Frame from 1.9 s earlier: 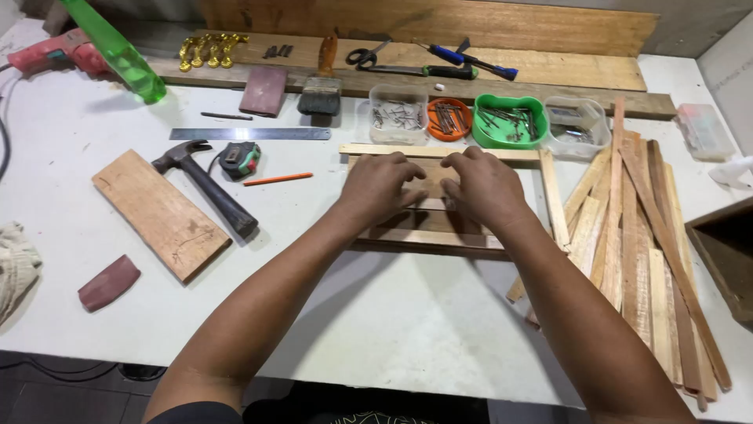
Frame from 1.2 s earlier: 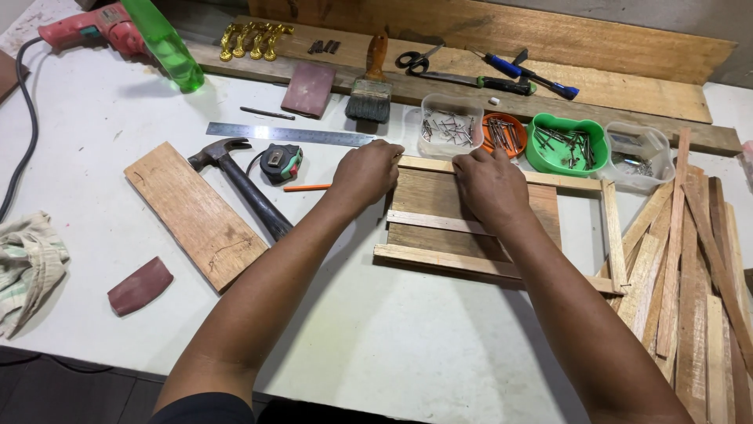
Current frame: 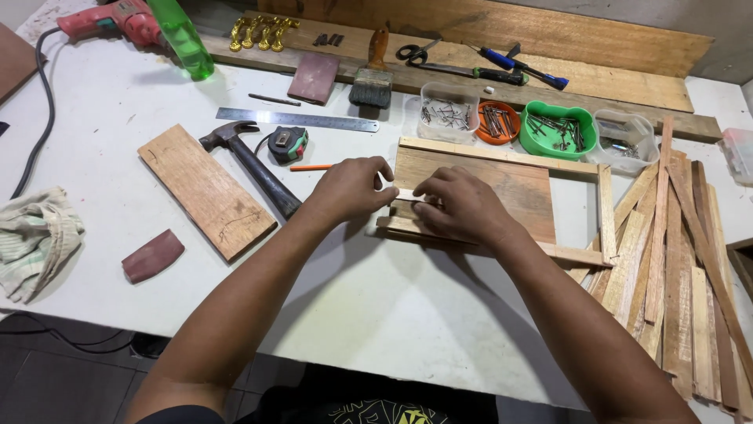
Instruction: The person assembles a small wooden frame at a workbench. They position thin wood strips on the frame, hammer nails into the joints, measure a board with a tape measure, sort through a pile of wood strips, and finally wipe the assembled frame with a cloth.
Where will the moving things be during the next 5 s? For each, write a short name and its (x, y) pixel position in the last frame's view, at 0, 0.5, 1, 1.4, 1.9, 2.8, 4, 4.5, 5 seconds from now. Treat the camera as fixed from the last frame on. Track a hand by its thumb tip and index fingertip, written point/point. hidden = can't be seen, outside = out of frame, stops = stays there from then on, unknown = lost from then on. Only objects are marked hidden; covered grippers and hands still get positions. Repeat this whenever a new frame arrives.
short pale wood strip: (412, 196) (412, 196) (412, 196) (412, 196) (419, 206) (403, 185) (397, 193) stops
green and black tape measure: (287, 144) (287, 144) (287, 144) (287, 144) (287, 144) (287, 144) (287, 144) (287, 144) (274, 134)
left hand: (394, 194)/(385, 180) (387, 232)/(386, 215) (387, 234)/(388, 217) (391, 236)/(391, 218) (399, 213)/(386, 197) (401, 139)/(401, 128) (396, 145)/(395, 133) (385, 130)/(378, 110) (274, 144)/(277, 115)
right hand: (417, 206)/(420, 196) (413, 233)/(418, 222) (416, 232)/(422, 223) (419, 232)/(424, 225) (429, 199)/(434, 189) (396, 169)/(406, 153) (388, 172)/(400, 157) (380, 157)/(394, 143) (284, 146)/(282, 128)

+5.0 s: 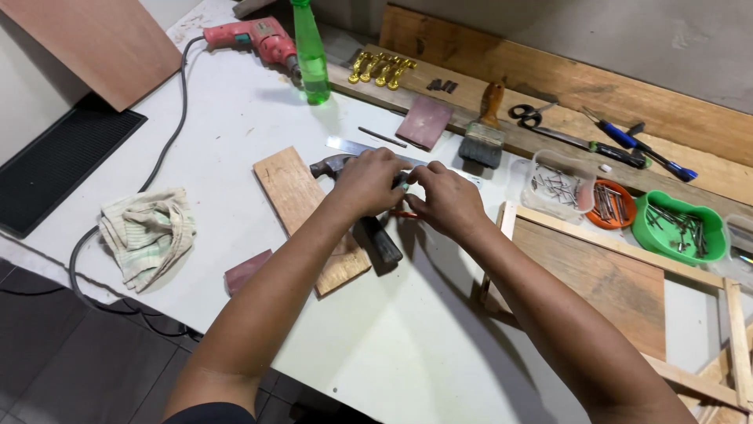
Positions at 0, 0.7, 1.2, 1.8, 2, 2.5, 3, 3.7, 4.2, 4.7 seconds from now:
green and black tape measure: (401, 183) (400, 143) (529, 182) (614, 240) (623, 248) (621, 255) (578, 292) (576, 331) (615, 350) (605, 332)
left hand: (399, 194)/(409, 165) (414, 161)/(400, 122) (510, 173)/(503, 173) (529, 210)/(518, 212) (522, 215)/(512, 218) (525, 225)/(514, 224) (553, 288)/(536, 285) (542, 318)/(526, 318) (507, 310)/(495, 308) (508, 298)/(493, 298)
right hand: (411, 200)/(413, 181) (419, 169)/(421, 143) (527, 208)/(526, 162) (612, 260)/(612, 230) (622, 267)/(623, 238) (621, 274)/(622, 245) (590, 326)/(587, 288) (586, 368)/(586, 331) (614, 382)/(618, 347) (599, 365)/(614, 332)

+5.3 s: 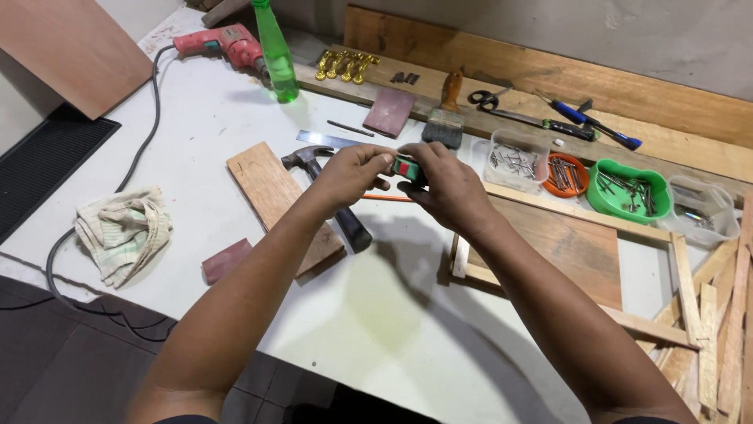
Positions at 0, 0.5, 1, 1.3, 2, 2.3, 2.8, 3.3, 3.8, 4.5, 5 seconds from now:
short pale wood strip: (462, 250) (462, 250) (462, 250) (462, 250) (462, 250) (462, 250) (462, 250) (462, 250) (475, 242) stops
green and black tape measure: (408, 170) (364, 171) (397, 174) (383, 179) stops
small metal nail: hidden hidden hidden hidden hidden hidden (538, 154) (514, 188) (492, 201) (488, 202) (483, 196)
left hand: (389, 156)/(399, 156) (359, 162)/(360, 148) (401, 175)/(401, 154) (485, 184)/(486, 169) (522, 155)/(518, 153) (522, 154)/(520, 153) (529, 157)/(524, 150) (515, 194)/(504, 184) (486, 206)/(477, 183) (487, 208)/(478, 189) (485, 208)/(477, 189)
right hand: (406, 191)/(404, 153) (367, 185)/(358, 144) (405, 191)/(403, 169) (493, 198)/(495, 185) (554, 166)/(549, 156) (547, 163)/(545, 152) (550, 157)/(548, 151) (520, 189)/(519, 190) (500, 195)/(505, 194) (493, 193)/(500, 193) (487, 191)/(491, 189)

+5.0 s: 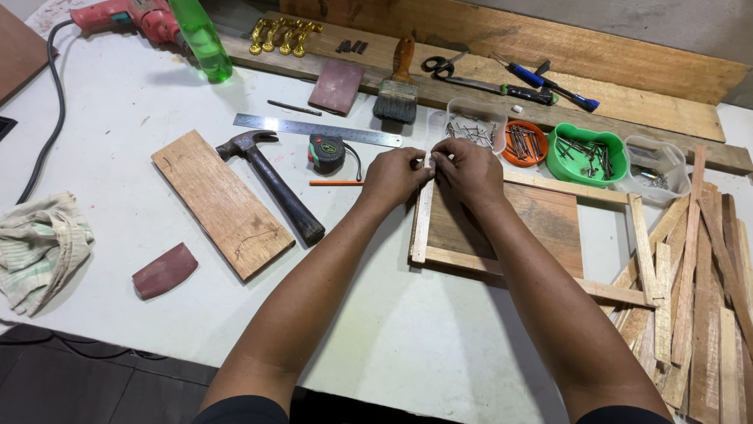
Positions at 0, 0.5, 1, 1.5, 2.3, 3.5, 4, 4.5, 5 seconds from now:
claw hammer with dark handle: (272, 181) (272, 181) (272, 181) (272, 181) (270, 182) (439, 165) (506, 174) (497, 176) (499, 168)
left hand: (433, 174)/(424, 155) (433, 174)/(423, 156) (434, 174)/(423, 157) (407, 157)/(400, 133) (223, 154)/(212, 135) (390, 135)/(386, 114) (445, 173)/(437, 149) (439, 174)/(433, 156) (440, 175)/(435, 156)
right hand: (434, 155)/(438, 153) (432, 154)/(435, 152) (436, 159)/(437, 149) (408, 147)/(409, 137) (235, 169)/(236, 145) (413, 150)/(422, 132) (479, 162)/(487, 144) (463, 161)/(474, 143) (473, 154)/(485, 136)

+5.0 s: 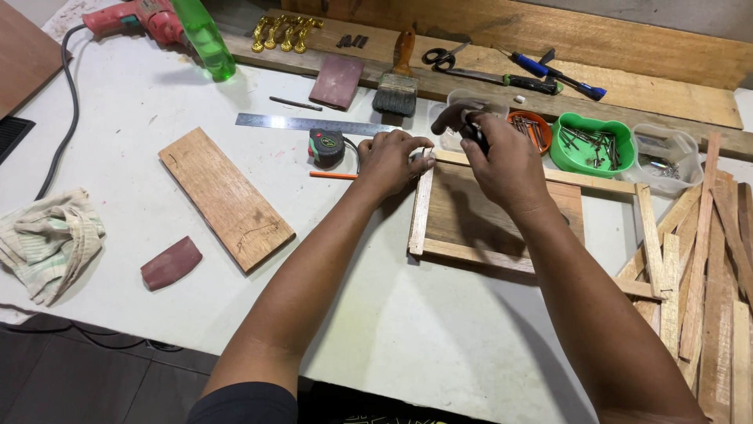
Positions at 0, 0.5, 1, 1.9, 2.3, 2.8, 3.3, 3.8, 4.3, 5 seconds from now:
short pale wood strip: (421, 203) (422, 202) (422, 202) (408, 196) (408, 196) (408, 196) (408, 196) (431, 203) (437, 204) (437, 202)
claw hammer with dark handle: (492, 155) (493, 155) (492, 164) (428, 165) (325, 173) (283, 185) (293, 183) stops
left hand: (435, 165)/(430, 146) (435, 164)/(431, 147) (435, 165)/(430, 147) (376, 139)/(373, 112) (261, 145)/(257, 126) (224, 151)/(222, 144) (275, 144)/(274, 131) (418, 276)/(419, 239) (427, 264)/(423, 246) (427, 262)/(423, 242)
right hand: (465, 141)/(476, 123) (466, 141)/(477, 125) (463, 152)/(474, 135) (398, 150)/(409, 124) (292, 161)/(296, 128) (249, 170)/(255, 153) (290, 173)/(287, 156) (447, 256)/(450, 239) (448, 264)/(454, 251) (445, 262)/(448, 247)

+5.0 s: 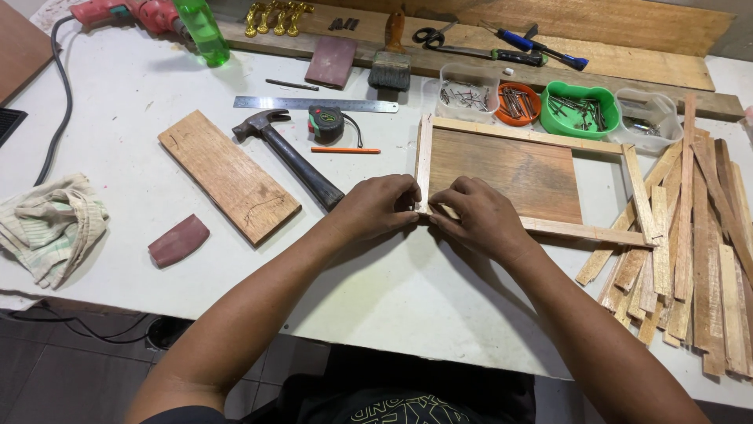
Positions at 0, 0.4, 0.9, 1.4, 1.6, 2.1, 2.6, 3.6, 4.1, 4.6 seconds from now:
small metal nail: hidden hidden hidden hidden hidden hidden hidden hidden (479, 72) (452, 119)
left hand: (417, 218)/(412, 200) (417, 217)/(411, 198) (418, 217)/(409, 200) (425, 209)/(413, 195) (434, 197)/(425, 186) (462, 110)/(454, 104) (458, 75)/(455, 76) (453, 93)/(451, 87) (469, 81)/(468, 78) (454, 127)/(440, 125)
right hand: (434, 217)/(436, 204) (432, 217)/(438, 205) (429, 215)/(439, 206) (436, 211)/(445, 201) (445, 198)/(451, 185) (472, 123)/(477, 111) (488, 76)/(480, 70) (487, 98)/(483, 88) (489, 78)/(488, 65) (458, 121)/(459, 119)

